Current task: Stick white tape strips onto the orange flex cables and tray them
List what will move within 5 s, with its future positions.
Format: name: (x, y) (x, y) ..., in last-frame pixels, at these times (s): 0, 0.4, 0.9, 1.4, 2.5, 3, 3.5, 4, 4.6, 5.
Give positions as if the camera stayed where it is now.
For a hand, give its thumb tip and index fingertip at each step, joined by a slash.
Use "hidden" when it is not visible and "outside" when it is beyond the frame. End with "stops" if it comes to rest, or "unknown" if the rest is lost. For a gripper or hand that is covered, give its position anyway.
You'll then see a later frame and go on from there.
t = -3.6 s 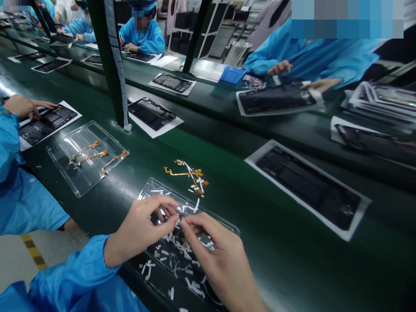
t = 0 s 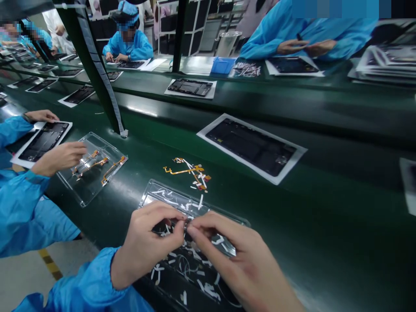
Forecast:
orange flex cable with white strips: (186, 225) (185, 225) (184, 226) (182, 239) (185, 213) (187, 223) (183, 225) (178, 214) (185, 224) (182, 233)
left hand: (181, 222)/(186, 220) (179, 220)/(187, 219) (179, 223)/(183, 221) (176, 243)/(179, 242) (165, 211)/(180, 207) (179, 221)/(185, 219) (167, 210)/(173, 213) (164, 201)/(169, 205) (182, 223)/(185, 221) (177, 229)/(182, 231)
right hand: (191, 223)/(188, 236) (189, 226)/(187, 238) (188, 227)/(185, 239) (176, 247)/(185, 257) (191, 218)/(183, 225) (190, 223)/(179, 228) (190, 225)/(184, 237) (184, 225)/(182, 231) (186, 228)/(177, 228) unknown

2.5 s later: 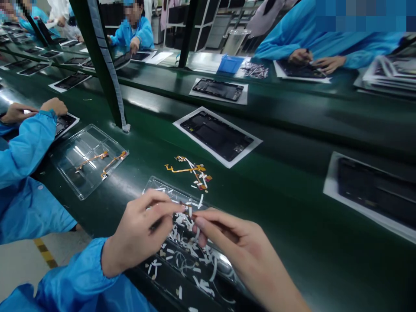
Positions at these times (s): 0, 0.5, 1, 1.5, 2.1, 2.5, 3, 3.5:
orange flex cable with white strips: (189, 212) (191, 222) (187, 224) (182, 212) (188, 222) (184, 231) (212, 207) (208, 240)
left hand: (168, 209)/(185, 205) (182, 219)/(189, 218) (170, 208)/(176, 211) (168, 198)/(173, 203) (185, 222)/(187, 219) (179, 227)/(184, 229) (153, 194)/(158, 197) (203, 240)/(202, 243)
right hand: (195, 217)/(186, 223) (194, 222)/(182, 226) (194, 224)/(187, 235) (188, 224)/(184, 229) (188, 227)/(179, 226) unknown

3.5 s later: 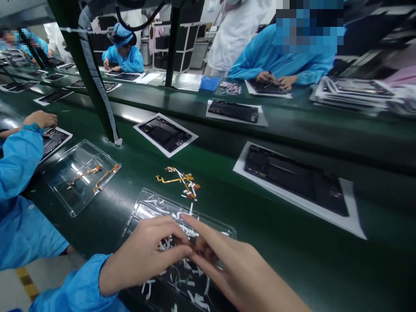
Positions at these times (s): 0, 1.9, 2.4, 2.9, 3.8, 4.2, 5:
orange flex cable with white strips: (194, 247) (179, 222) (182, 220) (186, 219) (178, 227) (114, 207) (73, 172)
left hand: (189, 248)/(189, 251) (182, 224)/(175, 229) (180, 227)/(176, 232) (188, 227)/(186, 237) (168, 231)/(176, 235) (116, 239)/(123, 208) (63, 219)/(69, 218)

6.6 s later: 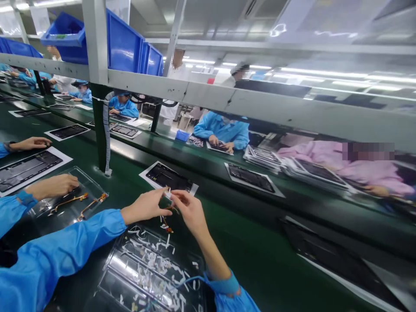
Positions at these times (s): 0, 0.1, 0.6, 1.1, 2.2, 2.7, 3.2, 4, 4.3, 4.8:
orange flex cable with white strips: (169, 198) (178, 204) (191, 203) (181, 211) (185, 206) (179, 208) (173, 216) (189, 213) (190, 216) (185, 218)
left hand: (169, 213)/(170, 196) (173, 211)/(173, 206) (173, 207)/(176, 193) (183, 203)/(182, 202) unknown
right hand: (172, 195)/(171, 194) (179, 195)/(178, 195) (192, 196)/(190, 196) (183, 206)/(180, 205) (189, 211)/(188, 210) (184, 215)/(182, 214) (181, 223)/(182, 223) (188, 205)/(188, 210) (188, 206)/(186, 211) (187, 210)/(186, 216)

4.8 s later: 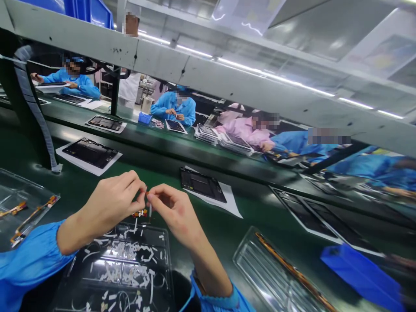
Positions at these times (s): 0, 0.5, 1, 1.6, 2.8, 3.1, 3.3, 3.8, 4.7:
orange flex cable with white strips: (148, 201) (148, 195) (140, 178) (144, 200) (150, 197) (151, 197) (148, 198) (147, 196) (143, 184)
left hand: (140, 187)/(139, 191) (145, 187)/(144, 193) (125, 161)/(132, 159) (137, 193)/(138, 195) (139, 192)/(143, 191) (150, 198)/(149, 201) (147, 199)/(147, 200) (145, 198)/(145, 200) (144, 189)/(148, 179)
right hand: (147, 195)/(147, 200) (147, 195)/(147, 198) (145, 193)/(145, 197) (145, 200)/(137, 200) (154, 195)/(156, 178) (147, 203)/(147, 183) (153, 195)/(149, 186) (153, 194)/(151, 200) (146, 193)/(143, 189)

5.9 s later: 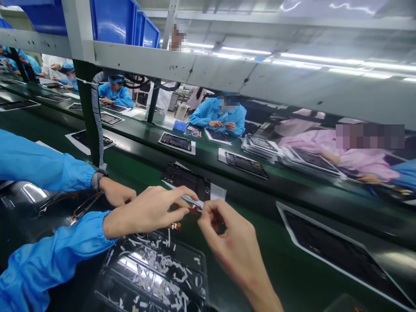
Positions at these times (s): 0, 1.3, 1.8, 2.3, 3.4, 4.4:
orange flex cable with white strips: (196, 207) hidden (47, 176) (60, 190) stops
orange flex cable with white strips: (174, 226) (174, 226) (174, 226) (174, 226) (186, 213) (186, 223)

